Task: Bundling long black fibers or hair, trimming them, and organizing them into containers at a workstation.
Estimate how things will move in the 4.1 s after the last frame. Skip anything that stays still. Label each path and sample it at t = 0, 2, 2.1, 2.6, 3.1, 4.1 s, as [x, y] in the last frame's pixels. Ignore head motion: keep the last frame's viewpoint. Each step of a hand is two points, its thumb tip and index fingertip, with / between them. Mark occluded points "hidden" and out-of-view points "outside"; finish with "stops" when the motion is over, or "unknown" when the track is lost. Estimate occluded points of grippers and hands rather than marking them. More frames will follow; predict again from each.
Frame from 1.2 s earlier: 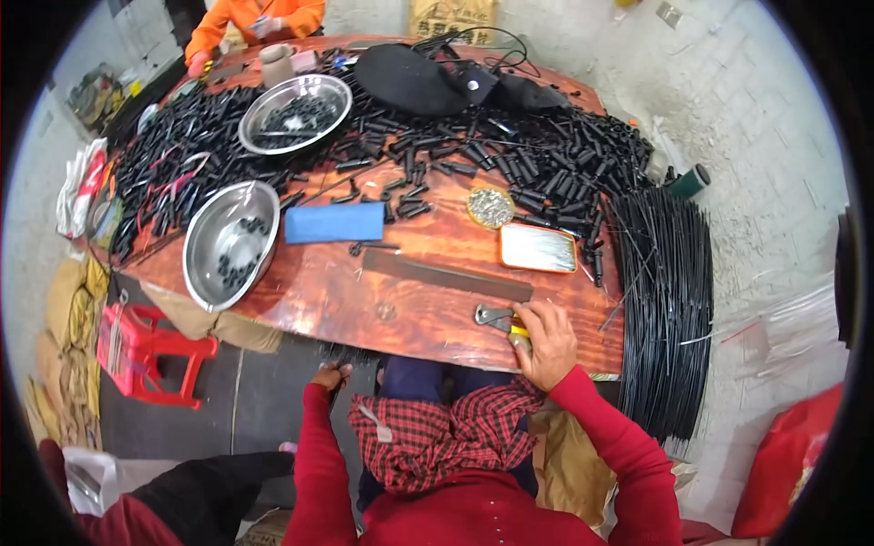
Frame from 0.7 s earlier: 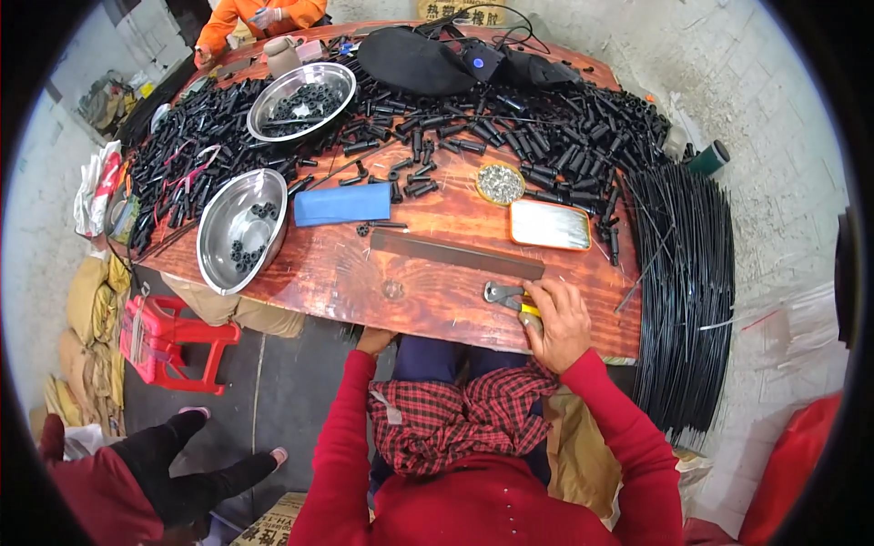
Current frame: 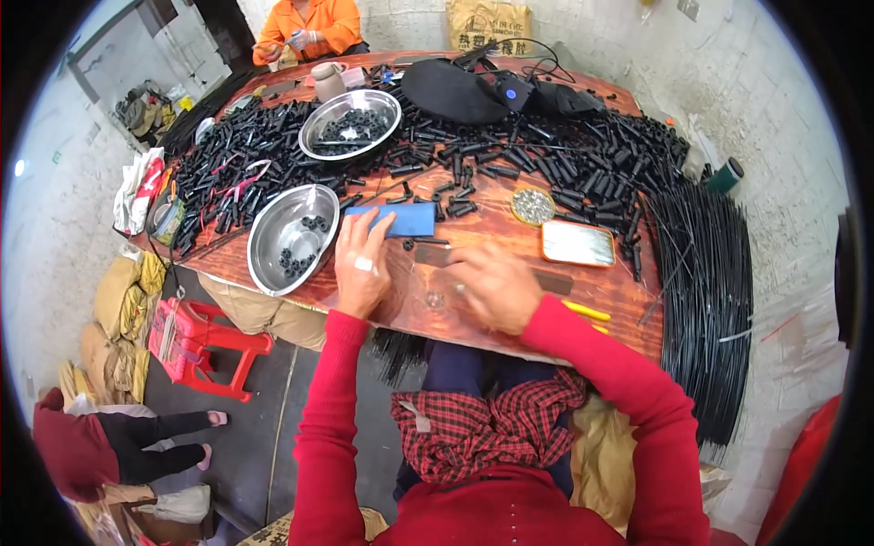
left hand: [382, 248]/[387, 219] [378, 236]/[385, 202] stops
right hand: [466, 288]/[453, 273] [475, 198]/[465, 181] [474, 195]/[466, 183] [557, 158]/[554, 154] [526, 135]/[529, 134] [489, 156]/[488, 145]

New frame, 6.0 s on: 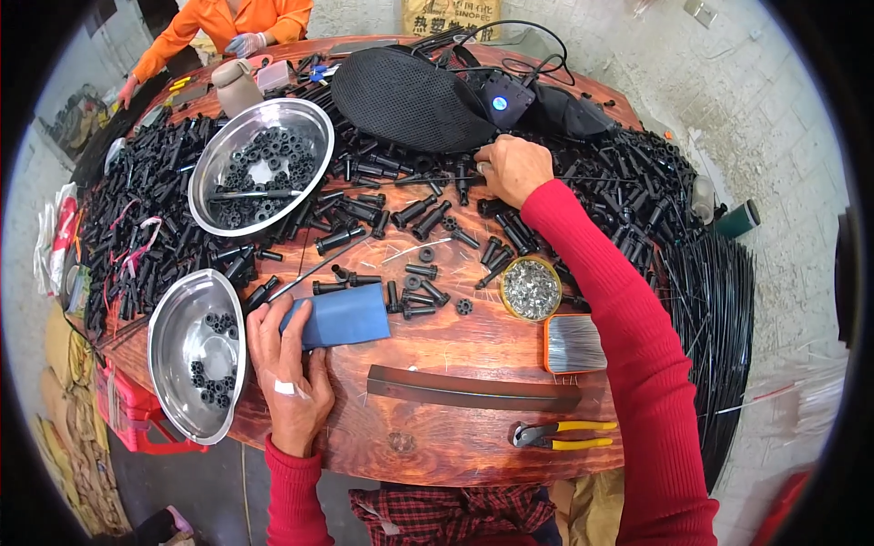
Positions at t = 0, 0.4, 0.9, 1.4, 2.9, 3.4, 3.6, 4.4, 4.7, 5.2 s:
left hand: [311, 351]/[307, 307] [312, 352]/[308, 307] [313, 351]/[308, 308] [313, 350]/[308, 307] [312, 352]/[308, 308] [314, 349]/[310, 306] [314, 349]/[310, 306] [323, 345]/[311, 304] [326, 347]/[312, 306] [314, 360]/[305, 334]
right hand: [486, 169]/[483, 160] [483, 170]/[485, 158] [488, 170]/[494, 165] [456, 183]/[452, 177] [495, 209]/[497, 201] [496, 183]/[485, 171] [499, 181]/[491, 169] [501, 235]/[495, 223] [506, 227]/[502, 212] [485, 350]/[473, 334]

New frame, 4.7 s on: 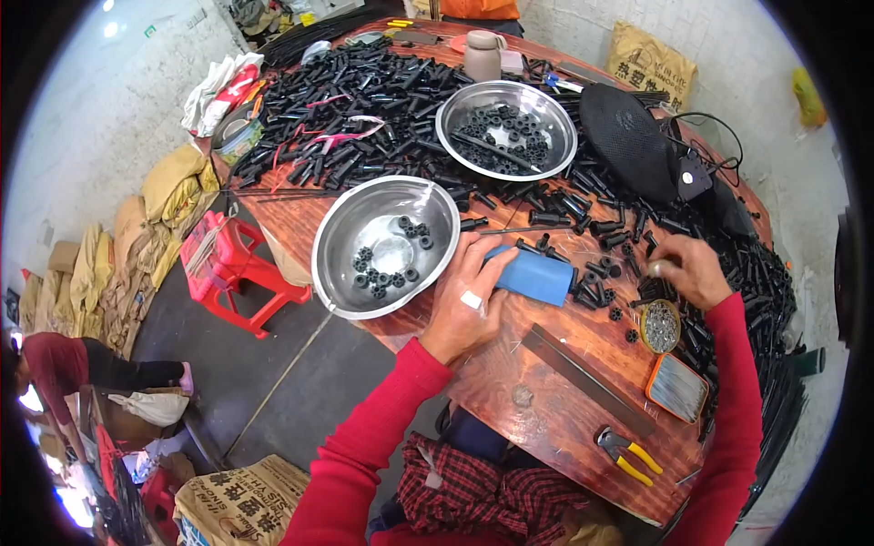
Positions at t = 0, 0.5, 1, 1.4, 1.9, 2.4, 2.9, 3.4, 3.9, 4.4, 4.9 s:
steel bowl: [385, 246] [385, 246] [364, 243] [342, 271] [383, 255] [381, 267] [476, 318] [671, 259] [666, 280] [662, 303] [665, 259]
blue rectangular block: [530, 274] [530, 274] [530, 274] [530, 274] [530, 274] [530, 274] [530, 274] [530, 274] [518, 268] [515, 269] [510, 279]
left hand: [500, 291]/[515, 252] [495, 294]/[512, 267] [326, 303]/[329, 294] [297, 333]/[304, 324] [331, 320]/[341, 311] [326, 326]/[336, 317] [391, 369]/[405, 370] [531, 374]/[549, 350] [496, 285]/[499, 245] [495, 288]/[491, 251] [487, 348]/[491, 330]
right hand: [663, 270]/[664, 258] [622, 348]/[620, 331] [634, 386]/[633, 373] [639, 323]/[636, 309] [646, 304]/[640, 288] [616, 329]/[612, 312] [586, 348]/[575, 326] [716, 298]/[711, 292] [715, 303]/[717, 287] [717, 328]/[727, 289] [705, 309]/[693, 302]

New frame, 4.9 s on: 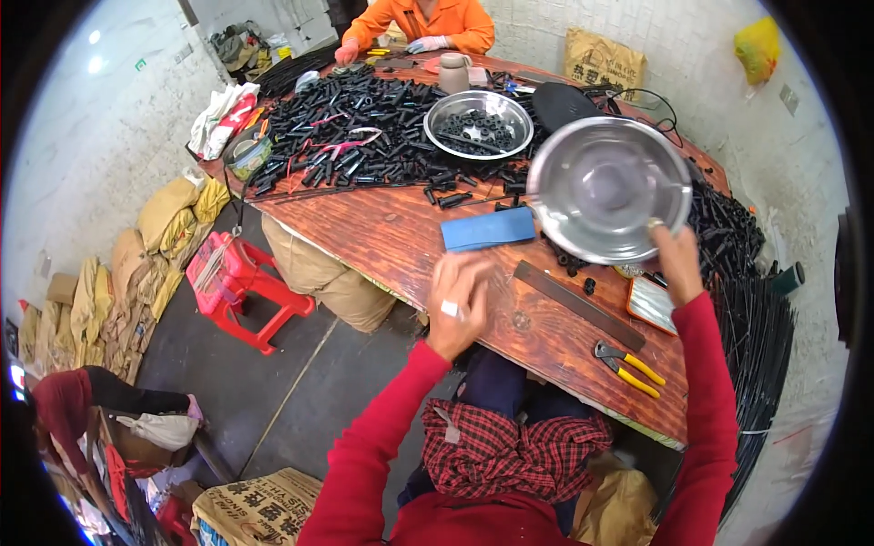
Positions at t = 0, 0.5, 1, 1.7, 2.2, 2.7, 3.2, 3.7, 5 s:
steel bowl: [609, 190] [416, 247] [388, 239] [391, 224] stops
bunch of thin black rods: hidden hidden hidden hidden hidden hidden [756, 364] [769, 363] [699, 257]
left hand: [485, 283]/[486, 264] [393, 317]/[398, 309] [350, 288]/[363, 283] [472, 330]/[473, 327] [584, 385]/[584, 383] [566, 385]/[565, 383] [548, 379]/[547, 379] [548, 376]/[547, 376] [524, 419]/[529, 417]
right hand: [654, 221]/[645, 222] [450, 259]/[441, 276] [415, 238]/[412, 270] [740, 386]/[742, 380] [748, 366]/[755, 370] [756, 358]/[757, 365] [755, 354]/[756, 367] [769, 354]/[765, 365] [714, 216]/[685, 199]

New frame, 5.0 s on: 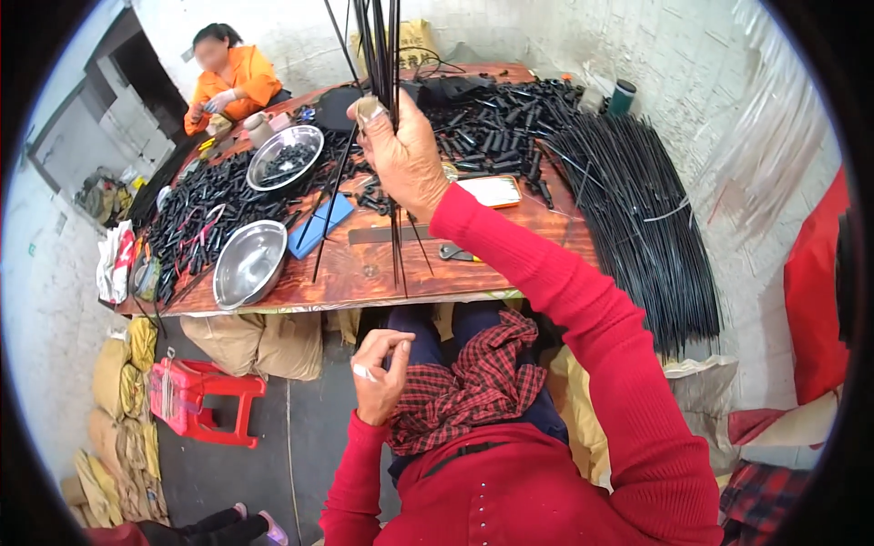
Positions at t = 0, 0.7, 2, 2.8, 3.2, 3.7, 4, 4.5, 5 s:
bunch of thin black rods: [386, 130] [424, 310] [432, 322] [438, 326] [432, 321] [358, 299] [359, 292] [357, 295] [415, 284]
left hand: [403, 340]/[408, 337] [475, 369]/[488, 367] [473, 370]/[487, 366] [415, 314]/[423, 310] [424, 317]/[418, 319] [354, 296]/[361, 290] [341, 292]/[369, 287] [337, 295]/[360, 294] [409, 281]/[424, 273]
right hand: [358, 101]/[353, 108] [372, 272]/[375, 276] [430, 324]/[426, 334] [442, 330]/[439, 331] [457, 332]/[456, 324] [508, 273]/[497, 271] [505, 266]/[485, 268] [517, 250]/[496, 254] [460, 281]/[459, 290]

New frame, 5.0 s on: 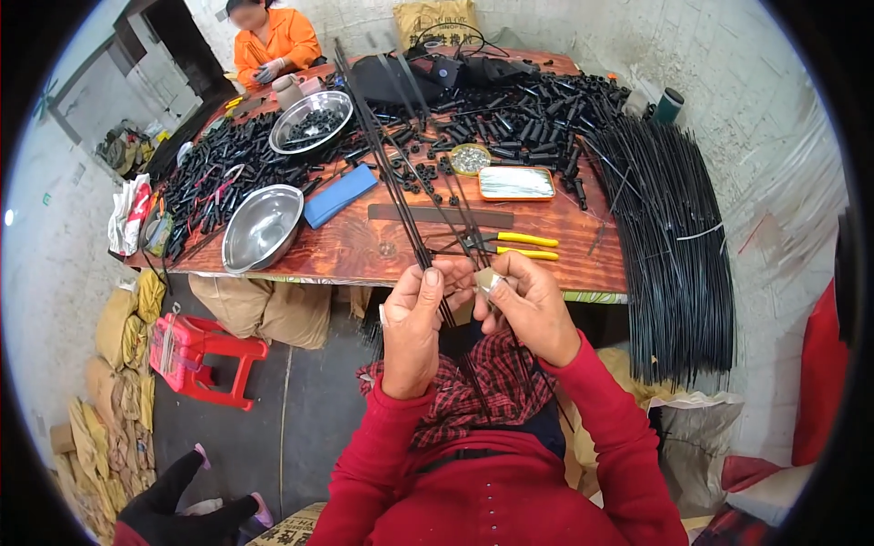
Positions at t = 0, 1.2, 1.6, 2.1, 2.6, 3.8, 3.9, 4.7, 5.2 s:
bunch of thin black rods: [437, 273] [409, 292] [403, 284] [419, 254] [409, 258] [420, 256] [420, 256] [431, 321] [439, 311]
single thin black rod: hidden hidden [646, 211] [613, 211] [439, 280] hidden hidden hidden hidden
left hand: [430, 270]/[448, 262] [387, 267]/[411, 254] [381, 260]/[403, 249] [417, 234]/[435, 217] [402, 247]/[421, 235] [396, 244]/[432, 224] [396, 245]/[432, 225] [420, 312]/[441, 292] [437, 304]/[457, 282]
right hand: [486, 277]/[483, 286] [502, 289]/[509, 285] [641, 207]/[649, 209] [605, 208]/[604, 217] [453, 304]/[457, 302] [460, 280]/[451, 282] [459, 280]/[451, 282] [458, 363]/[463, 357] [639, 223]/[648, 233]

